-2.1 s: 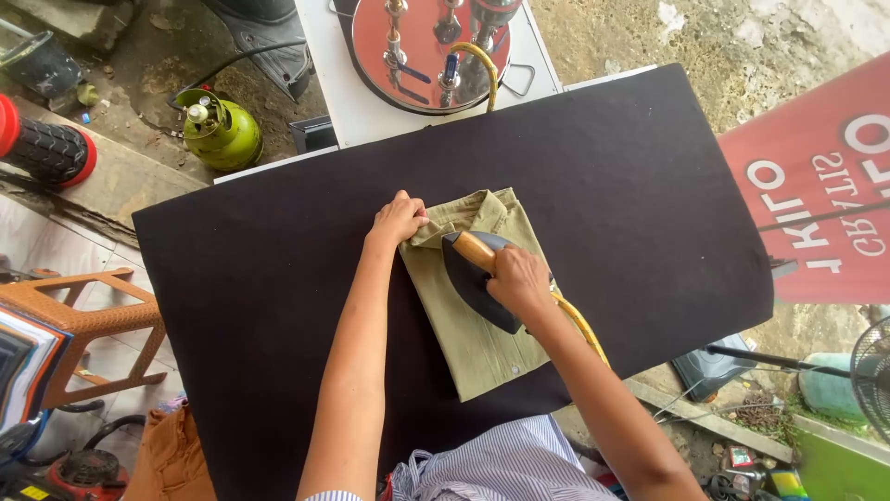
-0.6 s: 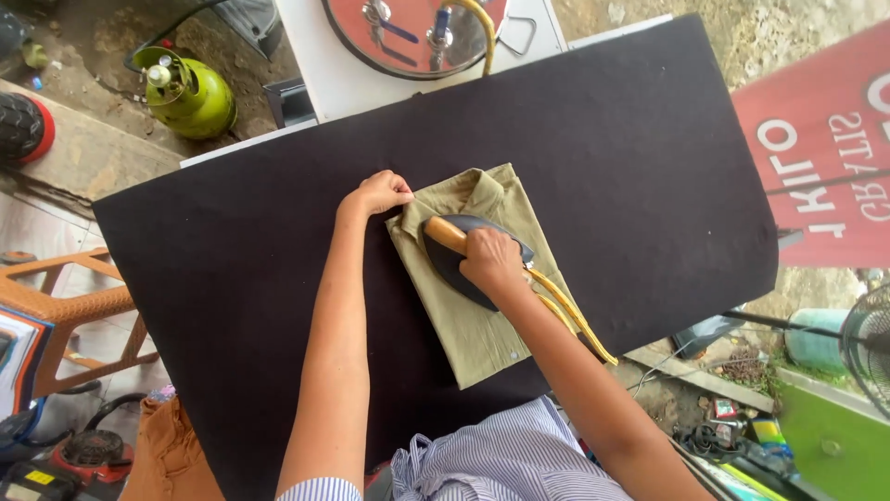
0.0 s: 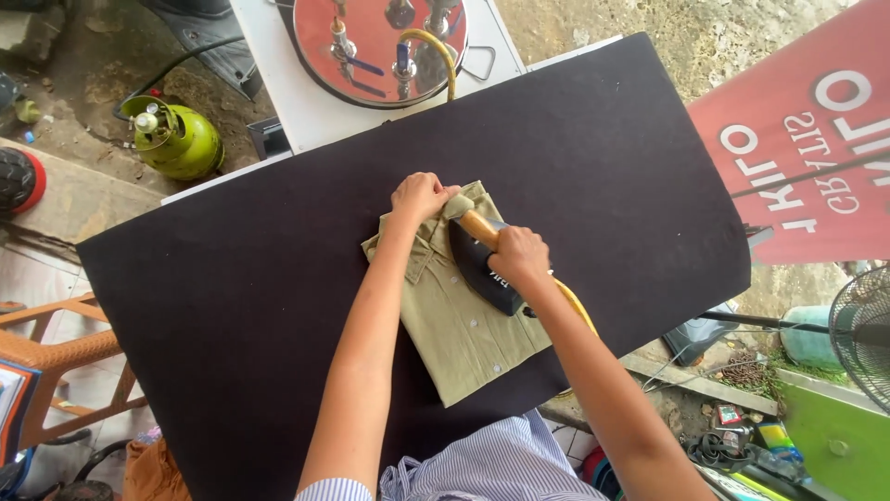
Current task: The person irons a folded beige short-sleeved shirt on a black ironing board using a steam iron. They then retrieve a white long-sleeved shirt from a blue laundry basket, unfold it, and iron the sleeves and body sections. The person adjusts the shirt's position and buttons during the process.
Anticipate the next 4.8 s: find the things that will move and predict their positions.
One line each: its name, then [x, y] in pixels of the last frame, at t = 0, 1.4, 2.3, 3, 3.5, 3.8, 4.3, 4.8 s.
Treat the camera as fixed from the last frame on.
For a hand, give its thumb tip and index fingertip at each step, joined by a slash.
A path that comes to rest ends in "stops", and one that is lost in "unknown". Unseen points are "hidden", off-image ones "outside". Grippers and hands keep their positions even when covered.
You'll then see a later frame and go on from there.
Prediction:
folded beige shirt: [456, 295] [460, 296] [460, 296] [460, 296] [460, 296] [460, 296] [444, 327] [423, 340]
black steam iron with wooden handle: [489, 264] [513, 292] [456, 307] [521, 308] [511, 306] [577, 330] [614, 270] [609, 280]
left hand: [453, 188]/[441, 197] [403, 330]/[402, 320] [443, 396]/[440, 393] [442, 396]/[441, 394] [442, 401]/[431, 395] [456, 387]/[443, 391] [394, 416]/[388, 413] [445, 411]/[432, 416]
right hand: [501, 260]/[503, 253] [528, 285]/[532, 274] [451, 304]/[453, 294] [532, 302]/[536, 292] [517, 297]/[518, 286] [596, 332]/[597, 315] [626, 265]/[630, 212] [540, 366]/[522, 359]

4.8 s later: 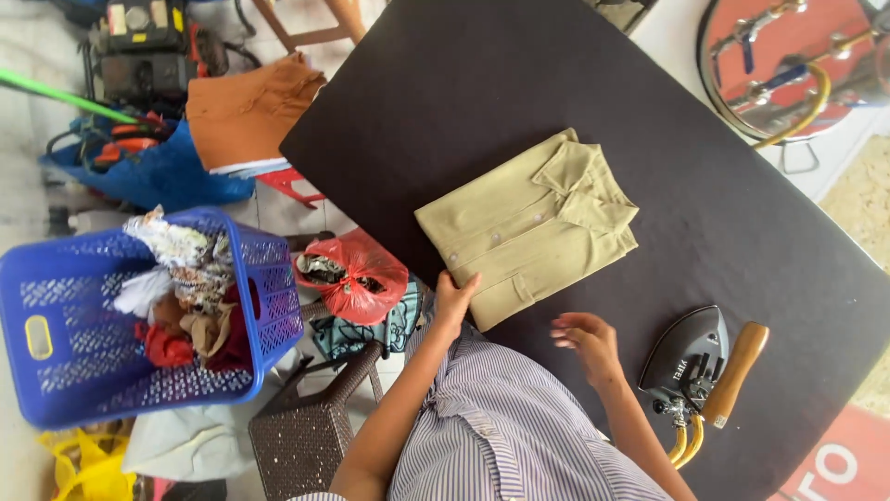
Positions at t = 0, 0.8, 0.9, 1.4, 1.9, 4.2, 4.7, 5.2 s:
folded beige shirt: [526, 225] [427, 283] [398, 272] [196, 83] [244, 100] stops
white long-sleeved shirt: [142, 291] [142, 291] [142, 291] [142, 291] [142, 291] outside [315, 181] [572, 250]
left hand: [479, 273]/[459, 269] [369, 308]/[356, 267] [323, 294]/[324, 260] [144, 119]/[132, 105] [196, 119]/[185, 105] outside [266, 306]/[254, 314] [384, 206]/[387, 201]
right hand: [566, 334]/[561, 316] [484, 272]/[479, 257] [460, 254]/[457, 237] [250, 74]/[252, 42] [299, 95]/[315, 61] unknown

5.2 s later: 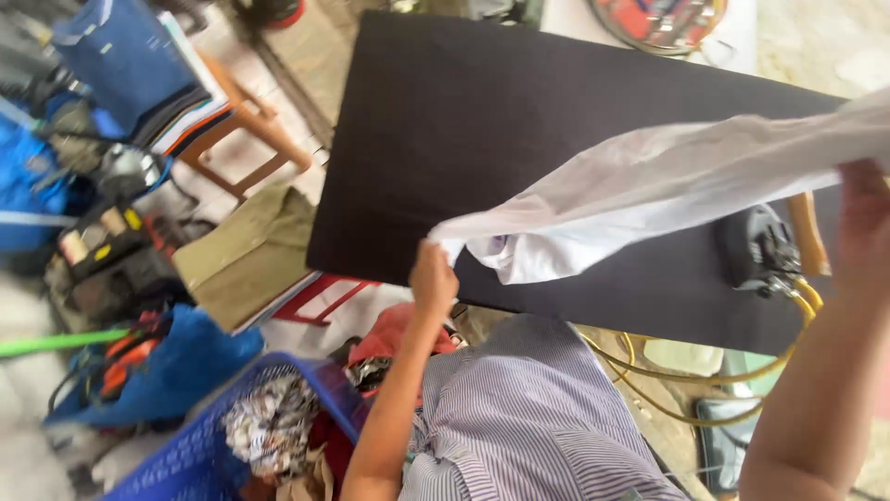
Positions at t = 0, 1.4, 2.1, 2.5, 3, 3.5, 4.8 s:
black steam iron with wooden handle: [765, 250] [765, 250] [765, 250] [765, 250] [765, 250] [765, 250] [746, 238]
white long-sleeved shirt: [640, 188] [530, 198] [527, 229] [467, 179] [522, 226] [485, 129] [508, 133]
left hand: [443, 256]/[443, 251] [519, 244]/[495, 264] [519, 253]/[515, 262] [442, 108]/[403, 118] [457, 244]/[456, 219] [485, 160]/[465, 127] [533, 259]/[525, 264]
right hand: outside [576, 237]/[582, 226] [572, 141]/[590, 136] [509, 84]/[491, 104] [655, 274]/[659, 283] [553, 176]/[559, 187] [763, 239]/[767, 234]

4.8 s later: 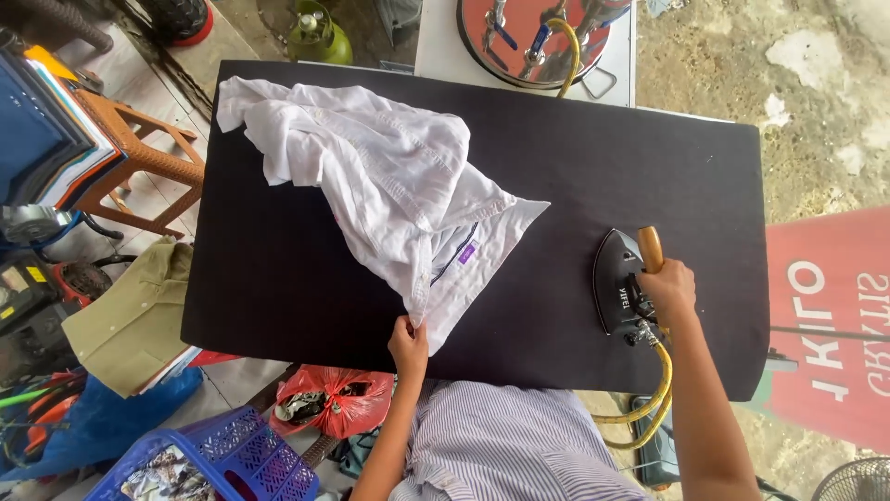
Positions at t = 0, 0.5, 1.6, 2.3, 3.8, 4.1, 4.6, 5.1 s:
black steam iron with wooden handle: [626, 283] [520, 286] [457, 300] [485, 337] [538, 231] [562, 222] [602, 209] [602, 209]
white long-sleeved shirt: [389, 188] [394, 183] [391, 184] [391, 184] [390, 177] [390, 179] [385, 177] [392, 207]
left hand: [421, 316]/[415, 321] [415, 311]/[414, 313] [397, 336]/[395, 353] [384, 308]/[389, 317] [419, 304]/[408, 318] [443, 309]/[409, 298] [424, 331]/[418, 304] [402, 381]/[396, 370]
right hand: [641, 284]/[648, 275] [524, 282]/[524, 274] [439, 310]/[441, 304] [487, 350]/[490, 341] [544, 216]/[545, 208] [574, 205]/[579, 200] [565, 181]/[560, 146] [536, 306]/[529, 301]

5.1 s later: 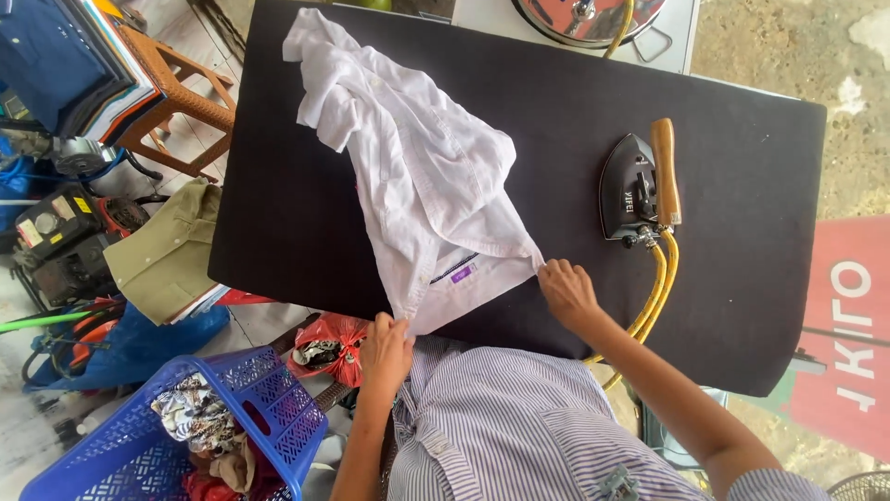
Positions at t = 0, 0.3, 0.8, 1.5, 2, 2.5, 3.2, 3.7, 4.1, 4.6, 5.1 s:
white long-sleeved shirt: [417, 170] [418, 174] [415, 175] [410, 162] [412, 151] [407, 147] stops
left hand: [411, 342]/[407, 331] [425, 282]/[426, 275] [448, 279]/[442, 281] [469, 253]/[466, 254] [470, 231]/[464, 233] [446, 223]/[447, 228] [451, 226]/[450, 231] [452, 231]/[449, 230] [451, 233]/[449, 228] stops
right hand: [553, 283]/[547, 278] [479, 261]/[479, 247] [469, 270]/[480, 268] [474, 249]/[474, 258] [475, 240]/[473, 237] [465, 235]/[459, 227] [455, 236]/[459, 227] [452, 231]/[457, 229] [456, 225]/[455, 231] [459, 225]/[453, 232] [458, 234]/[455, 234]

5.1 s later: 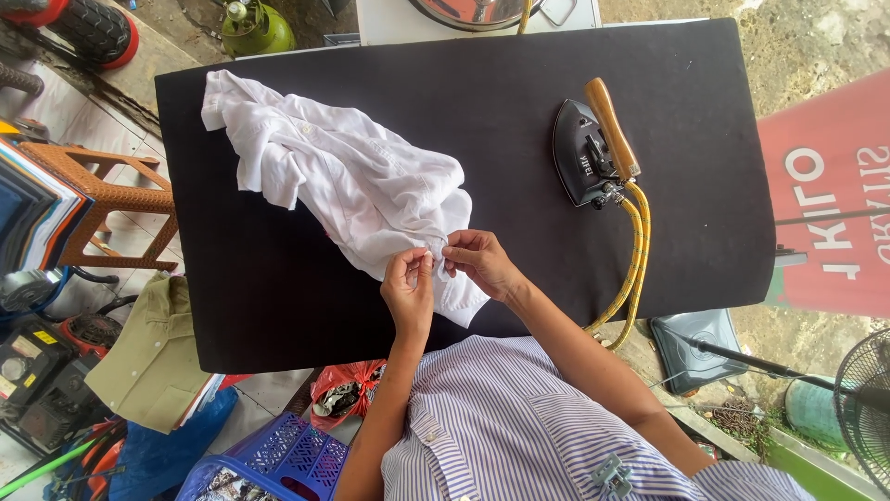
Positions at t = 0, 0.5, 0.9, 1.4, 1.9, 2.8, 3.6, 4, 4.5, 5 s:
left hand: [428, 254]/[426, 252] [445, 263]/[442, 255] [444, 261]/[439, 260] [439, 264]/[442, 262] [422, 256]/[420, 260] [410, 255]/[414, 250] [433, 256]/[428, 260] [437, 260]/[432, 264] [427, 256]/[427, 262] [381, 228]/[381, 232]
right hand: [441, 249]/[438, 250] [451, 247]/[452, 244] [447, 262]/[445, 258] [448, 267]/[446, 265] [427, 268]/[433, 268] [466, 265]/[464, 245] [455, 245]/[460, 242] [437, 257]/[440, 259] [431, 267]/[435, 262] [440, 251]/[443, 233]

